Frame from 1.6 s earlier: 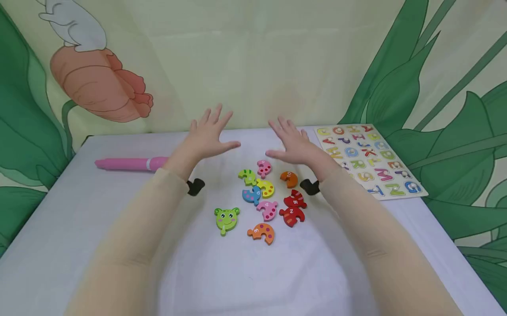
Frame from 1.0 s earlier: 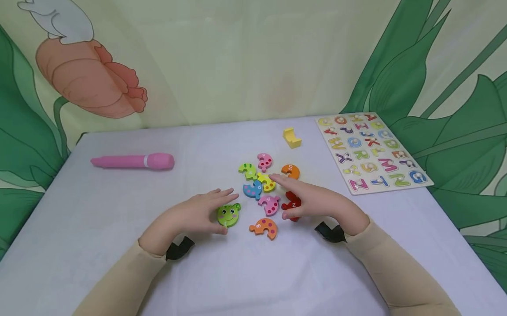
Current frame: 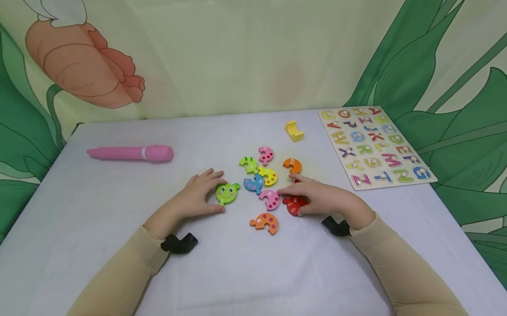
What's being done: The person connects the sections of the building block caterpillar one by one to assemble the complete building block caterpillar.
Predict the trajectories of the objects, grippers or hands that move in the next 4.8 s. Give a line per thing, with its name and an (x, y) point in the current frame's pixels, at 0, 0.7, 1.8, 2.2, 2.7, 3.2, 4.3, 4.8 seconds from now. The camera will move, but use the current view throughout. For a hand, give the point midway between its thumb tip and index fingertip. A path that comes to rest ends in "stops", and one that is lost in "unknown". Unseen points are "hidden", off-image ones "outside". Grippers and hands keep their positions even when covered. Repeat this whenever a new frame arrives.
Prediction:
green caterpillar head block: (227, 193) (224, 185) (224, 180) (223, 181) (221, 181) hidden (222, 179) (223, 179)
red number 2 block: (295, 206) (290, 201) (284, 191) (257, 185) (233, 189) (225, 194) stops
left hand: (229, 197) (227, 187) stops
right hand: (290, 204) (286, 200) (276, 195) (252, 186) (233, 187) (227, 195) (226, 200) (227, 200)

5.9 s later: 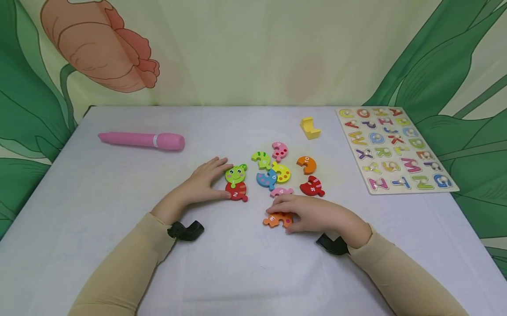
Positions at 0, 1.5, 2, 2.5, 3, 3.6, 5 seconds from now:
orange dotted number 3 block: (280, 219) (246, 201) stops
pink dotted number 4 block: (282, 192) (282, 192) (282, 192) (282, 192) (283, 197) (283, 192) (259, 185)
blue dotted block: (266, 180) (266, 180) (266, 180) (266, 180) (266, 180) (266, 180) (267, 163)
right hand: (278, 223) (248, 199) (252, 197) (290, 172) (283, 197) (283, 193) (260, 186)

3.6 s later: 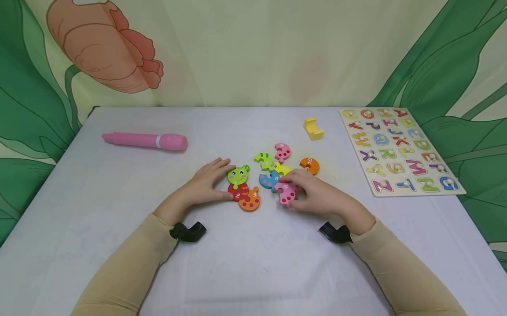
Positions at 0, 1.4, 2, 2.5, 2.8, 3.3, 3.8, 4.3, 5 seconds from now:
pink dotted number 4 block: (286, 193) (262, 186) stops
green striped block: (265, 161) (265, 161) (265, 161) (265, 161) (252, 150) (252, 149) (253, 149) (261, 150) (267, 174)
blue dotted block: (269, 181) (269, 164) (265, 163) stops
right hand: (285, 194) (263, 187) (263, 191) (263, 156) (260, 149) (258, 151) (256, 152) (265, 149) (270, 175)

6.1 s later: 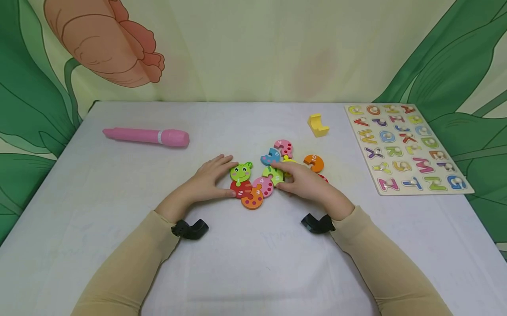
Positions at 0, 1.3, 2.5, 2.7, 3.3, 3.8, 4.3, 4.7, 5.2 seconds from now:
blue dotted block: (271, 157) (271, 157) (270, 158) (273, 155) (287, 177) (285, 186) stops
right hand: (275, 175) (292, 163) (273, 159) (277, 157) (290, 175) (288, 186) (288, 189) (300, 177) (332, 171)

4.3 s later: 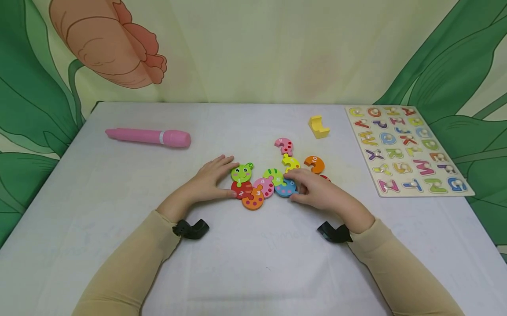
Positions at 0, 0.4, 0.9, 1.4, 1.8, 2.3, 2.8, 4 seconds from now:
yellow dotted block: (291, 163) (291, 163) (291, 163) (291, 163) (294, 166) (293, 167) (301, 164) (299, 196)
right hand: (288, 189) (300, 178) (332, 173) (318, 172) (296, 166) (294, 173) (302, 174) (301, 196)

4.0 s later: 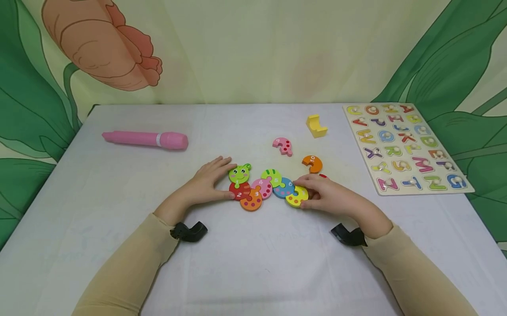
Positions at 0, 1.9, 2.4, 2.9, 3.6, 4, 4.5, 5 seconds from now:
red number 8 block: (323, 176) (324, 184) (325, 178) (329, 182) (314, 180) (307, 184) stops
right hand: (299, 197) (327, 183) (327, 177) (328, 179) (318, 178) (311, 180) (312, 185) (310, 185)

